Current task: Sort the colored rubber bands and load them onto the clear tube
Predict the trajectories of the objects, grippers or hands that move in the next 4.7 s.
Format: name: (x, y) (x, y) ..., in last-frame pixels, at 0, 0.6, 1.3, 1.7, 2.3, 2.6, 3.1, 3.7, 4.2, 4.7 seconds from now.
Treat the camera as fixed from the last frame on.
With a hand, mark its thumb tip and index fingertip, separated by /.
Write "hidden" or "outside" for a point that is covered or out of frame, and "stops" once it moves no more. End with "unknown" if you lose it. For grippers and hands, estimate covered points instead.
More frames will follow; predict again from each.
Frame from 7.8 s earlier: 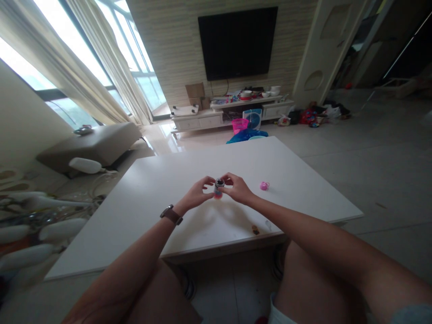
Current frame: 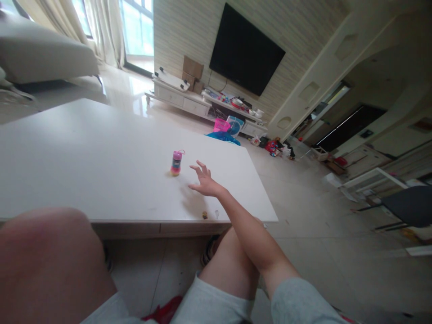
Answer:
clear tube of colored rubber bands: (176, 167) (176, 167) (176, 167) (176, 165) (182, 171) (182, 171) (182, 171) (182, 175) (182, 171) (179, 171)
pink cap: (178, 156) (178, 156) (178, 156) (180, 158) (190, 169) (190, 169) (191, 168) (192, 171) (193, 168) (204, 173)
bunch of black rubber bands: (177, 162) (177, 162) (177, 162) (178, 163) (184, 172) (184, 171) (183, 171) (184, 176) (183, 172) (183, 165)

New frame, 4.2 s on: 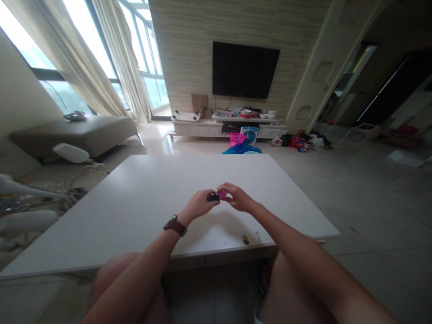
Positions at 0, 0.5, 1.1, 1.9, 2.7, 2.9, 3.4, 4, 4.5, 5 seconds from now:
clear tube of colored rubber bands: (213, 197) (210, 199) (214, 187) (229, 182) (228, 181) (227, 182) (228, 183) (230, 180) (230, 179) (228, 184)
pink cap: (222, 193) (234, 194) (230, 212) (233, 214) stops
bunch of black rubber bands: (214, 197) (212, 191) (208, 188) (225, 187) (225, 187) (223, 188) (227, 202) stops
left hand: (219, 202)/(218, 199) (216, 196)/(214, 193) (212, 192)/(210, 184) (204, 189)/(208, 192) (205, 190)/(210, 193) (207, 190)/(212, 194) (208, 191)/(213, 195) (210, 192)/(214, 194) (210, 192)/(214, 194) (203, 187)/(215, 190)
right hand: (221, 199)/(217, 195) (233, 199)/(228, 195) (231, 222)/(227, 209) (227, 183)/(234, 174) (226, 184)/(231, 174) stops

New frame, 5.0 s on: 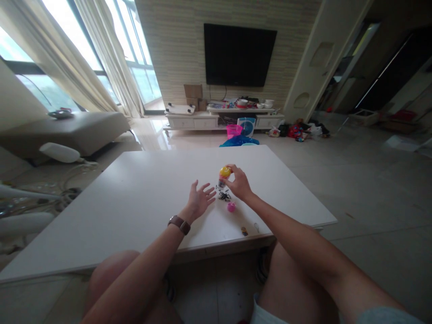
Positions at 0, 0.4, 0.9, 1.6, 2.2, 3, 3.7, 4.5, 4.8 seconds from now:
left hand: (198, 181)/(211, 183) (197, 181)/(211, 182) (199, 181)/(211, 183) (200, 181)/(211, 183) (202, 181)/(212, 184) (202, 182)/(212, 184) (206, 182)/(214, 183) (214, 190)/(213, 182) (212, 191)/(213, 183)

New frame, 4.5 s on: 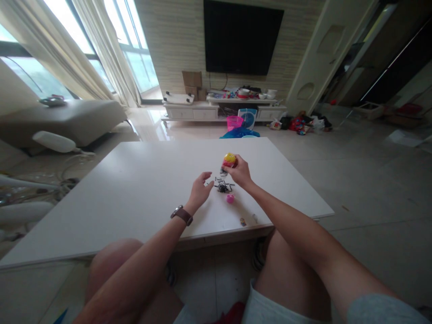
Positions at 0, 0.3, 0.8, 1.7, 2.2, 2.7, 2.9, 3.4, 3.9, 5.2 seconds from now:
right hand: (221, 166)/(228, 161) (224, 165)/(229, 159) (226, 164)/(231, 158) (214, 174)/(219, 171) (223, 167)/(228, 166) (222, 167)/(226, 164) (223, 162)/(229, 160) (219, 173)/(224, 169) (220, 166)/(224, 167) (220, 166)/(225, 168)

